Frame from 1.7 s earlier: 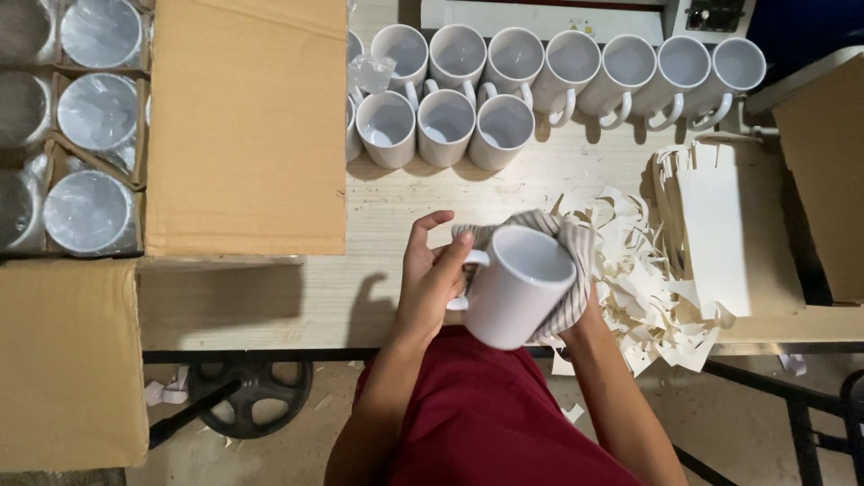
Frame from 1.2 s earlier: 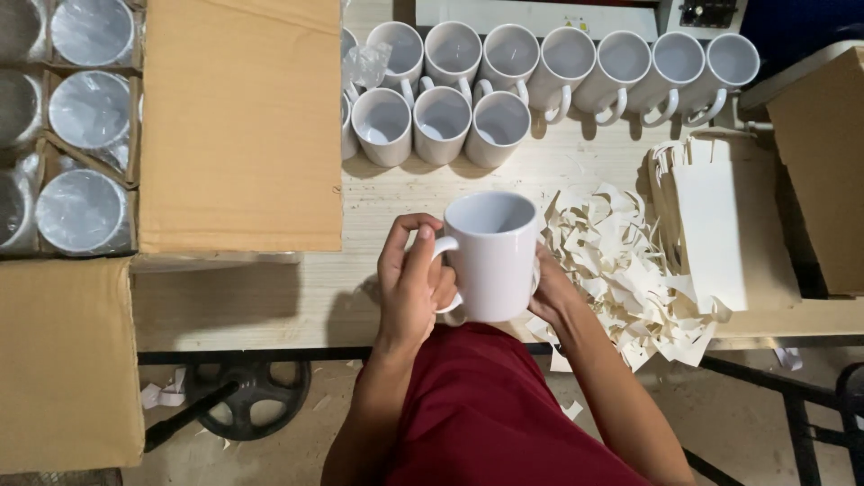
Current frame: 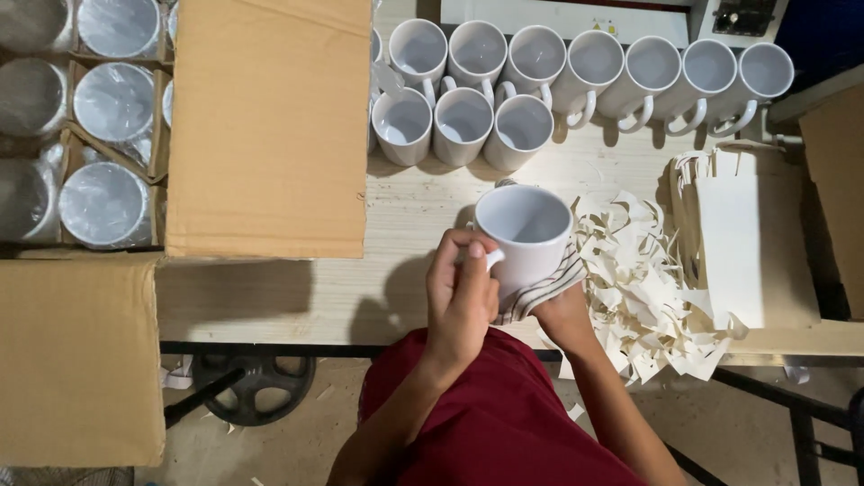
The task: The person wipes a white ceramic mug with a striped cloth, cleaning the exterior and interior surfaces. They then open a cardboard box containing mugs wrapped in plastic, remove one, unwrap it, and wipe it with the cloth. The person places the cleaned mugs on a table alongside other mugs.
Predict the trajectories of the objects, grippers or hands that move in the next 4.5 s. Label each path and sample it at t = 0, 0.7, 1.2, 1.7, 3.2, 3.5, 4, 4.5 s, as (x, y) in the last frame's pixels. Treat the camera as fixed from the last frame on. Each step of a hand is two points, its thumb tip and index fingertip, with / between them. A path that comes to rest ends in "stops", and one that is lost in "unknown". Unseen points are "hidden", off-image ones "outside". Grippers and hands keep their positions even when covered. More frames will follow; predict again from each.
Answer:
white ceramic mug: (524, 240) (527, 277) (499, 240) (488, 254) (516, 277) (458, 245) (456, 240) (457, 253)
striped cloth: (547, 288) (554, 328) (543, 278) (532, 272) (575, 259) (532, 270) (527, 244) (535, 282)
left hand: (476, 249)/(492, 256) (454, 227)/(466, 230) (510, 272)/(445, 211) (473, 254)/(471, 212) (527, 352)/(511, 222) (431, 285)/(456, 235) (432, 276)/(471, 241) (400, 273)/(432, 224)
right hand: (519, 290)/(527, 253) (509, 258)/(500, 246) (530, 244)/(509, 249) (525, 269)/(513, 254) (557, 258)/(556, 235) (500, 320)/(497, 299) (487, 295)/(497, 234) (520, 327)/(511, 299)

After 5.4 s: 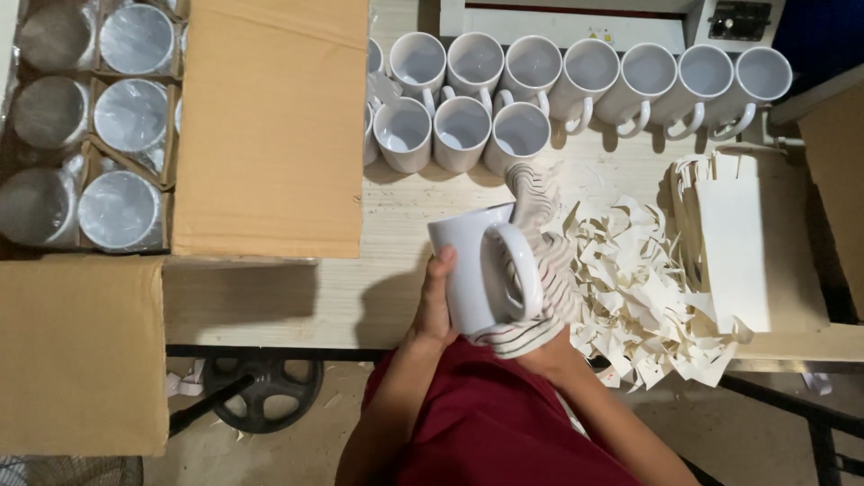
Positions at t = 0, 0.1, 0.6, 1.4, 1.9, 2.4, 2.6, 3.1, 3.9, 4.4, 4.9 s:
white ceramic mug: (482, 269) (482, 269) (474, 264) (452, 222) (462, 243) (462, 246) (466, 244) (459, 242) (467, 241) (492, 226) (476, 221)
striped cloth: (547, 267) (542, 265) (535, 259) (538, 281) (503, 268) (503, 259) (511, 262) (506, 250) (508, 261) (541, 248) (526, 239)
left hand: (445, 252)/(476, 228) (450, 257)/(482, 228) (435, 253)/(457, 219) (474, 234)/(427, 197) (469, 260)/(437, 216) (465, 264)/(439, 222) (469, 268)/(441, 221) (480, 276)/(454, 238) (464, 254)/(473, 241) (500, 255)/(485, 209) (473, 224)/(468, 208)
right hand: (502, 313)/(515, 278) (489, 323)/(512, 265) (511, 306)/(510, 278) (598, 269)/(546, 255) (476, 290)/(476, 272) (507, 242)/(507, 258) (508, 237)/(500, 232) (503, 233)/(505, 234) (515, 266)/(509, 257) (541, 213)/(530, 239) (520, 246)/(510, 236)

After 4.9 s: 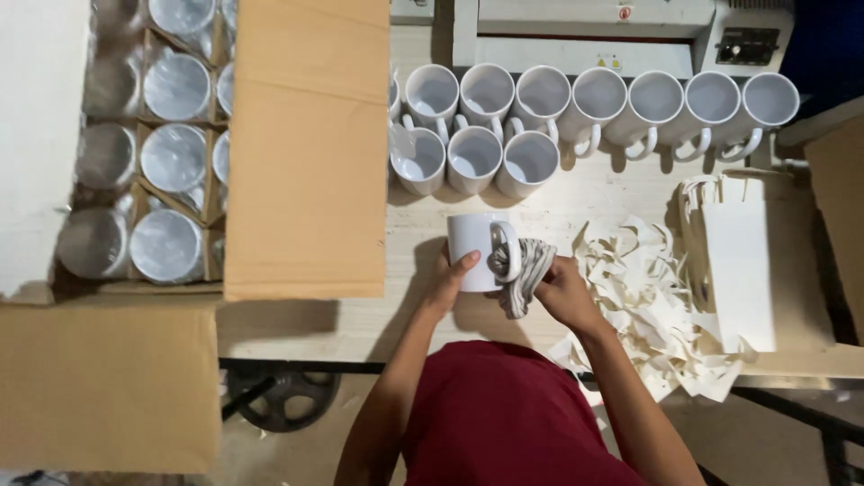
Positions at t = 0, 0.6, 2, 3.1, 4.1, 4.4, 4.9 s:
white ceramic mug: (479, 251) (501, 261) (503, 269) (523, 243) (512, 295) (514, 286) (532, 260)
striped cloth: (527, 273) (538, 247) (537, 262) (535, 263) (553, 255) (558, 276) (560, 286)
left hand: (476, 256)/(472, 235) (500, 264)/(483, 238) (502, 255)/(485, 241) (496, 249)/(512, 257) (439, 239)/(437, 270) (454, 231)/(449, 260) (463, 247)/(469, 266)
right hand: (521, 279)/(511, 270) (526, 253)/(526, 230) (530, 241)/(515, 238) (512, 258)/(521, 237) (566, 273)/(537, 283) (555, 279)/(529, 275) (537, 289)/(545, 268)

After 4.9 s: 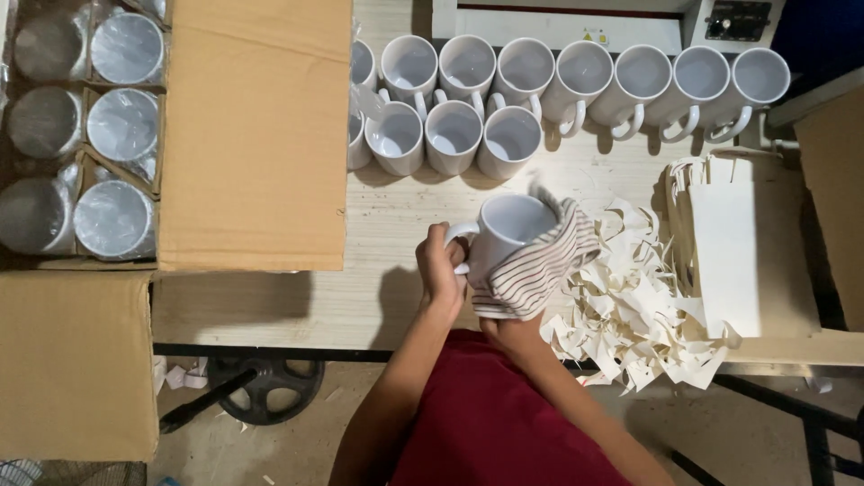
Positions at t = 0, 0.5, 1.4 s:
white ceramic mug: (510, 238) (518, 272) (515, 297)
striped cloth: (543, 267) (547, 236) (505, 239)
left hand: (439, 227)/(445, 246) (447, 232)/(446, 257) (444, 247)/(446, 271)
right hand: (520, 271)/(527, 249) (540, 264)/(537, 252) (530, 282)/(520, 270)

